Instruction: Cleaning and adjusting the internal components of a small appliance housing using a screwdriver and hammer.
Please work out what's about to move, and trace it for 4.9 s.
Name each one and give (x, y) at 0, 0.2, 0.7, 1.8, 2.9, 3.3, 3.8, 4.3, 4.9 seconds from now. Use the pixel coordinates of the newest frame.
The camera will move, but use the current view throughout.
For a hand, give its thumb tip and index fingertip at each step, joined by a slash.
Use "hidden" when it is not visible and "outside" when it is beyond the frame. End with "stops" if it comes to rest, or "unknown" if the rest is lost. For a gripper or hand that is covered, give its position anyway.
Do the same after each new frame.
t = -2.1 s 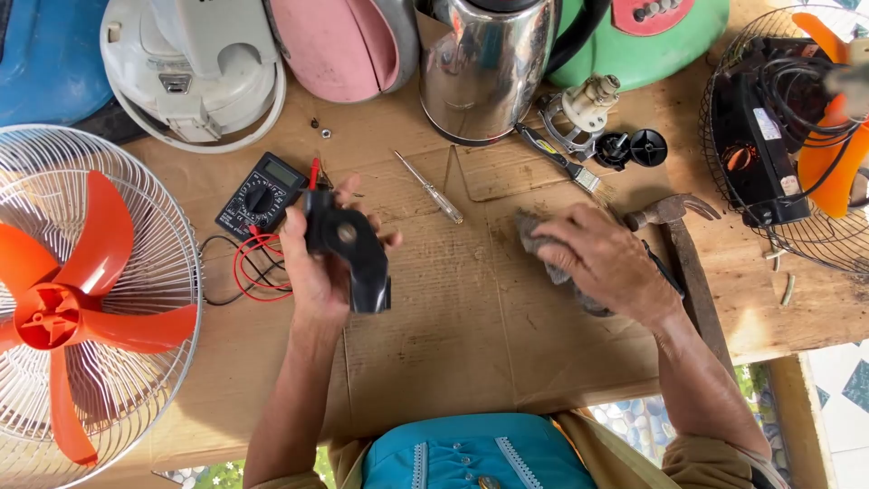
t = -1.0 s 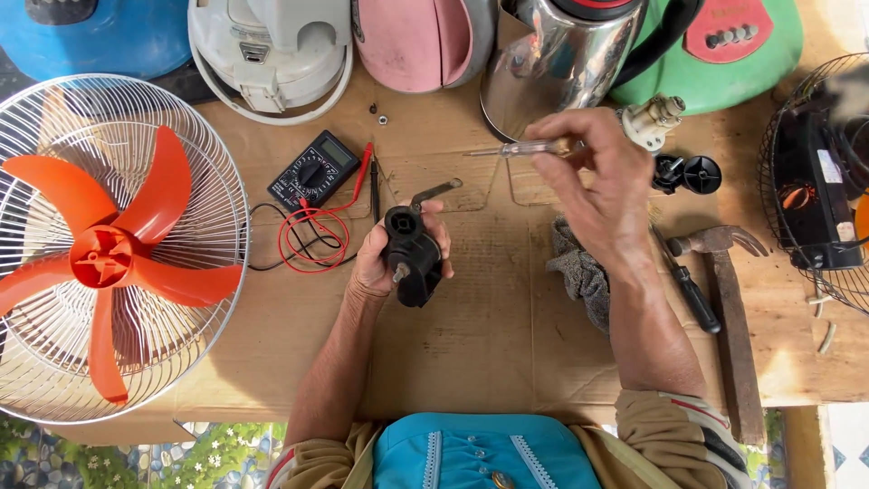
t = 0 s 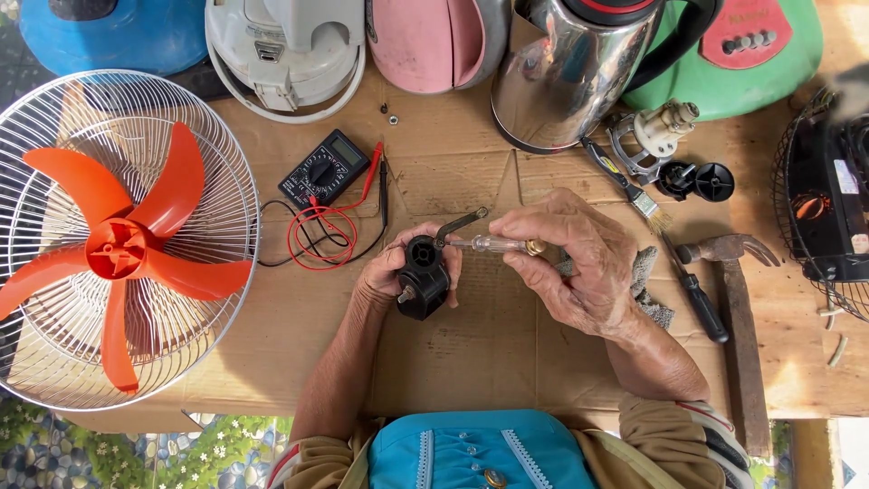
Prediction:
black plastic fan neck housing: (422, 276) (421, 277) (424, 276) (424, 271) (421, 160) (421, 156) (422, 159) (412, 156) (421, 162)
clear-handled tester screwdriver: (494, 244) (495, 243) (499, 221) (494, 206) (570, 225) (550, 208) (519, 197) (520, 199) (536, 191)
left hand: (396, 259)/(457, 239) (395, 258)/(456, 238) (399, 259)/(459, 237) (406, 246)/(456, 244) (369, 130)/(416, 123) (357, 140)/(391, 132) (363, 142)/(393, 136) (348, 145)/(388, 138) (369, 144)/(400, 137)
right hand: (501, 249)/(499, 224) (502, 248)/(503, 220) (506, 216)/(528, 191) (503, 195)/(505, 166) (576, 259)/(601, 243) (540, 239)/(565, 230) (505, 215)/(529, 199) (516, 231)/(535, 213) (527, 197)/(532, 200)

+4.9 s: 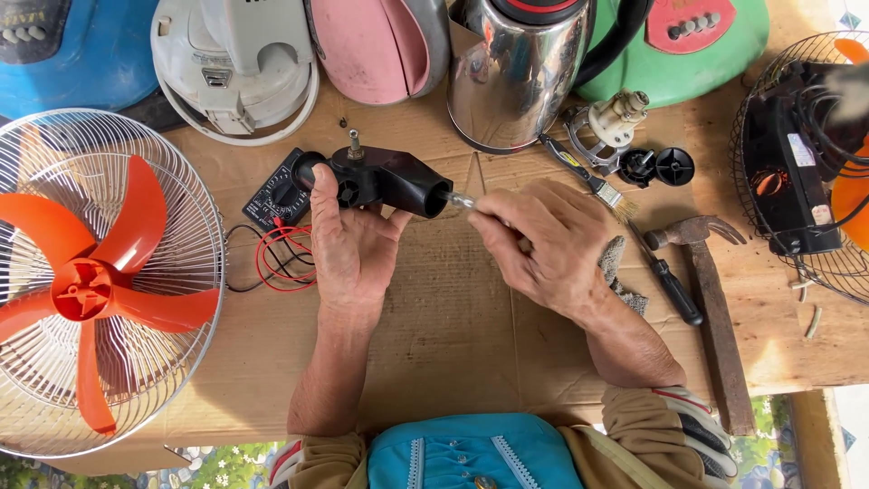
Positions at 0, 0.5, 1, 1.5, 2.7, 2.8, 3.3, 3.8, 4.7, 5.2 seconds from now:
black plastic fan neck housing: (373, 178) (371, 179) (364, 182) (365, 182) (357, 174) (358, 175) (343, 167) (335, 168) (323, 165) (342, 187)
clear-handled tester screwdriver: (468, 202) (470, 220) (469, 219) (460, 216) (458, 213) (459, 213) (471, 220) (468, 203) (458, 212) (494, 220)
left hand: (317, 165)/(350, 155) (318, 165)/(348, 143) (324, 168)/(346, 150) (324, 167)/(346, 155) (308, 167)/(330, 149) (308, 168)/(330, 149) (285, 170)/(313, 149) (265, 170)/(298, 158) (262, 170)/(291, 153) (242, 177)/(308, 152)
right hand: (472, 206)/(477, 209) (492, 235)/(481, 225) (488, 235)/(479, 232) (476, 228)/(467, 224) (470, 247)/(468, 224) (468, 243)/(463, 220) (492, 244)/(490, 217) (493, 224)/(493, 199) (484, 236)/(478, 215) (527, 240)/(533, 224)

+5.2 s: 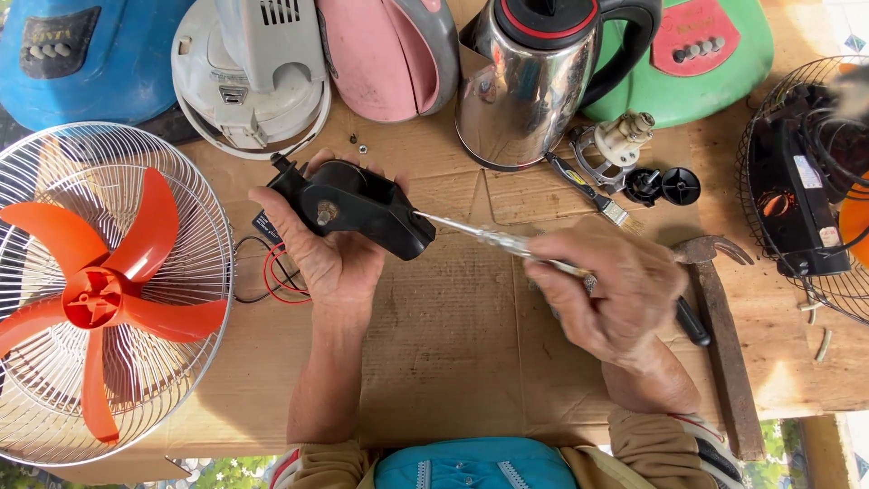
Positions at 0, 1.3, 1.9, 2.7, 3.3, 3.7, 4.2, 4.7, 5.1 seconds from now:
black plastic fan neck housing: (350, 204) (363, 222) (363, 205) (394, 202) (412, 206) (431, 208) (432, 197) (433, 237) (423, 238)
clear-handled tester screwdriver: (500, 240) (480, 265) (736, 263) (497, 246) (517, 253) (526, 251) (553, 230) (497, 248) (470, 272)
left hand: (254, 194)/(319, 170) (274, 188)/(342, 181) (292, 178)/(342, 170) (360, 187)/(368, 163) (393, 195)/(378, 168) (416, 200)/(411, 166) (422, 208)/(404, 187) (443, 261)/(418, 211) (443, 264)/(401, 212)
right hand: (531, 261)/(538, 245) (493, 278)/(500, 255) (804, 302)/(766, 306) (522, 280)/(533, 246) (540, 286)/(556, 258) (555, 285)/(567, 260) (581, 254)/(603, 237) (508, 267)/(521, 235) (468, 290)/(462, 261)

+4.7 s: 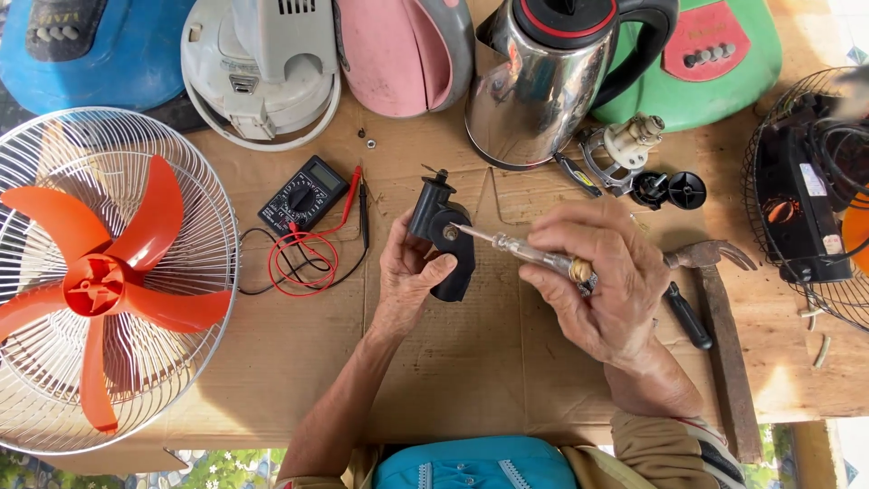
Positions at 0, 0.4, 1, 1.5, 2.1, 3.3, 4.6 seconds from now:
black plastic fan neck housing: (444, 235) (433, 235) (424, 234) (423, 236) (420, 240) (418, 238) (412, 235)
clear-handled tester screwdriver: (517, 249) (489, 271) (436, 257) (452, 254) (638, 280) (443, 258) (465, 254)
left hand: (453, 260)/(429, 208) (452, 263)/(412, 209) (441, 260)/(403, 209) (437, 263)/(402, 214) (425, 265)/(399, 214) (436, 261)/(395, 214) (428, 262)/(392, 215)
right hand: (528, 268)/(541, 236) (486, 289)/(483, 260) (458, 297)/(437, 286) (474, 289)/(458, 276) (676, 293)/(671, 263) (466, 300)/(449, 292) (486, 286)/(478, 276)

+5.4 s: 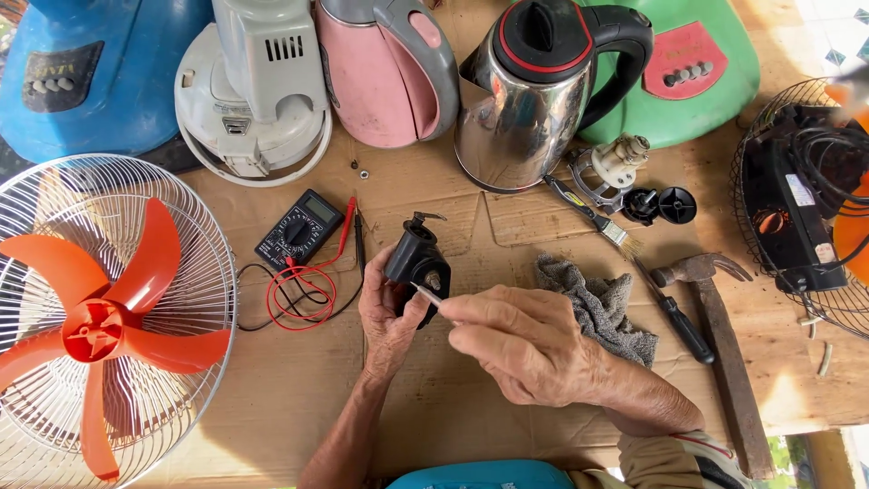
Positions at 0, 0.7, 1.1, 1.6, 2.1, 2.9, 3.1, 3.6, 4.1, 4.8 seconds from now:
black plastic fan neck housing: (418, 268) (413, 269) (432, 271) (460, 268) (459, 280) (452, 285) (448, 284) (444, 283) (443, 286) (422, 268)
clear-handled tester screwdriver: (439, 303) (458, 301) (498, 284) (520, 260) (529, 250) (531, 255) (528, 256) (526, 254) (528, 253) (465, 295)
left hand: (434, 289)/(399, 246) (416, 287)/(392, 244) (413, 283)/(420, 244) (451, 266)/(464, 232) (460, 308)/(466, 247) (452, 315)/(462, 253) (444, 315)/(454, 252) (439, 314)/(450, 250) (440, 315)/(452, 250) (411, 269)/(427, 239)
right hand: (466, 337)/(445, 330) (486, 335)/(470, 327) (511, 299)/(517, 284) (520, 266)/(525, 247) (532, 256)/(546, 234) (529, 259)/(546, 243) (530, 262)/(547, 243) (530, 263)/(544, 241) (533, 256)/(543, 234) (472, 302)/(462, 290)

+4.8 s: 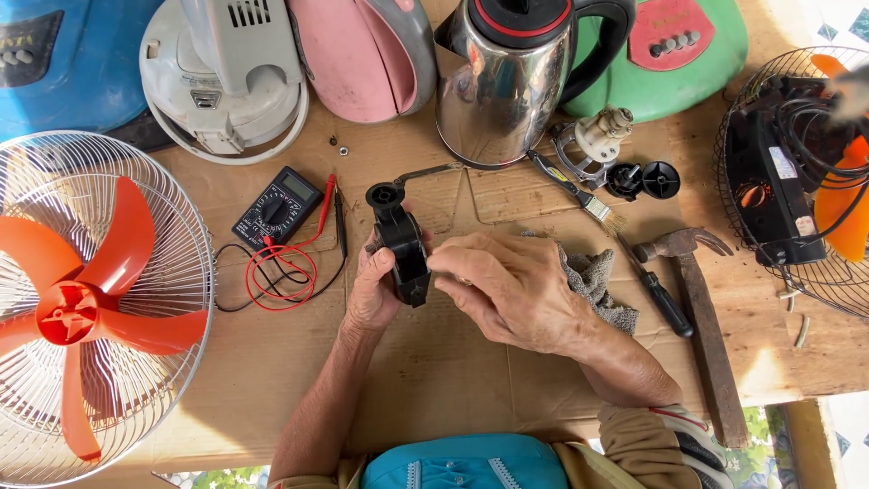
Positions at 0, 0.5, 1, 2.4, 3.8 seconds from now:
black plastic fan neck housing: (401, 244) (396, 241) (403, 241) (417, 290) (469, 263)
clear-handled tester screwdriver: (433, 266) (555, 251) (575, 219) (544, 237) (544, 237)
grey cloth rag: (592, 283) (592, 283) (592, 283) (611, 231) (512, 269)
left hand: (388, 246)/(405, 216) (364, 224)/(407, 216) (393, 247)/(409, 215) (418, 316)/(447, 259) (474, 289)/(458, 234)
right hand: (441, 274)/(430, 262) (554, 259)/(562, 246) (575, 243)/(575, 234) (607, 200)/(596, 187) (473, 336)/(499, 248)

